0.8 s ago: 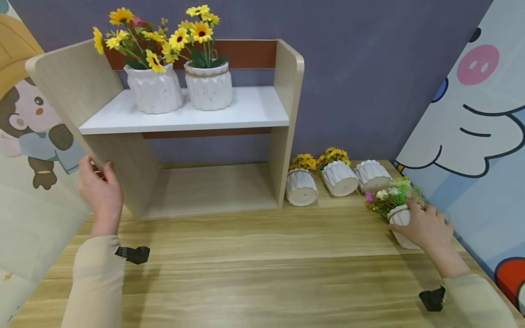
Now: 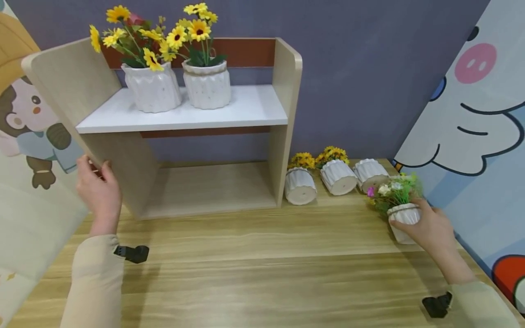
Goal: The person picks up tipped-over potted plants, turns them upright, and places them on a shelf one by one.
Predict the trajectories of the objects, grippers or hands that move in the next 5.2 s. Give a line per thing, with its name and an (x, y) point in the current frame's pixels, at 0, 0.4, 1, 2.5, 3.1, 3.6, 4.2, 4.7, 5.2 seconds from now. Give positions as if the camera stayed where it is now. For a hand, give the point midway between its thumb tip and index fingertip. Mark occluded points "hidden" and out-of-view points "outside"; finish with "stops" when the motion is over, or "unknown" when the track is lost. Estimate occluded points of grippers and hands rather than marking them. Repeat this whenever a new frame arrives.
white pot with mixed colorful flowers: (404, 212) (402, 209) (397, 206) (398, 211) (396, 212) (391, 208) (374, 189) (350, 178) (322, 160)
right hand: (408, 211) (408, 209) (403, 207) (410, 214) (406, 213) (405, 207) (385, 191) (360, 179) (332, 159)

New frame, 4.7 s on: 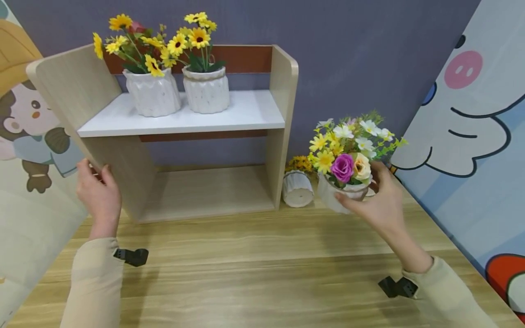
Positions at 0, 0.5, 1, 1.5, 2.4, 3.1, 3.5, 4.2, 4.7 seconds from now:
white pot with mixed colorful flowers: (345, 179) (319, 162) (288, 130) (261, 99) (242, 85) (243, 79) (244, 76) stops
right hand: (355, 181) (328, 161) (298, 127) (270, 96) (251, 79) (252, 71) (252, 68) (254, 78) (257, 96)

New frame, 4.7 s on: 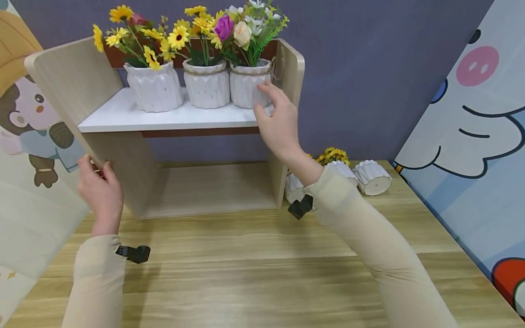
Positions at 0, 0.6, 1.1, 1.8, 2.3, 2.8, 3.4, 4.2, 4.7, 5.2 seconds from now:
white pot with yellow daisies: (294, 184) (294, 184) (294, 184) (294, 184) (299, 179) (300, 180) (304, 180) (310, 186) (316, 192) (318, 193)
right hand: (258, 91) (283, 123) (303, 148) (308, 163) (298, 172) (301, 174) (307, 178) (316, 194) (325, 202) (326, 198)

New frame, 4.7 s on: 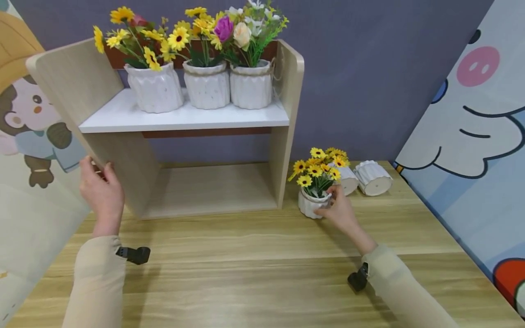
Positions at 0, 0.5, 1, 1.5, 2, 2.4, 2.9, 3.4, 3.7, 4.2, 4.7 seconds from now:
white pot with yellow daisies: (314, 192) (316, 193) (316, 193) (315, 198) (309, 209) (292, 218) (265, 217) (237, 205) (226, 198) (209, 190) (197, 186)
right hand: (325, 202) (326, 198) (318, 190) (323, 195) (316, 209) (299, 219) (268, 218) (239, 205) (228, 199) (213, 189) (200, 183)

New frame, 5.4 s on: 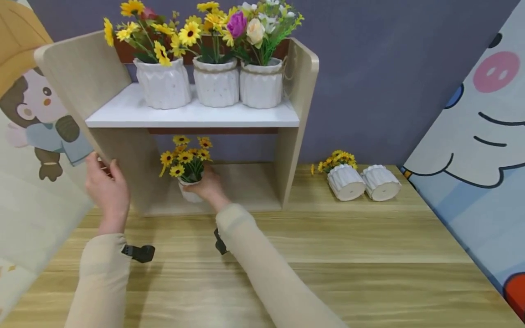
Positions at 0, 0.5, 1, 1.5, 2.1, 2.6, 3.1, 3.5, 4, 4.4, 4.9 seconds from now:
right hand: (195, 175) (193, 173) (197, 182) (211, 185) (240, 201) (272, 203) (310, 198) (325, 189) (335, 181) (336, 177) (335, 175)

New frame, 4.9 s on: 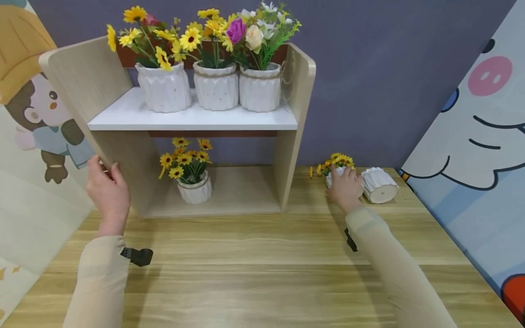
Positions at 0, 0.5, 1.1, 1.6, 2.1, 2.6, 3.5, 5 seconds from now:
white pot with yellow daisies: (340, 177) (338, 177) (341, 181) (338, 183) (344, 189) (345, 190) (345, 192) (298, 228)
right hand: (333, 178) (335, 180) (344, 185) (344, 188) (352, 197) (356, 194) (351, 192) (303, 229)

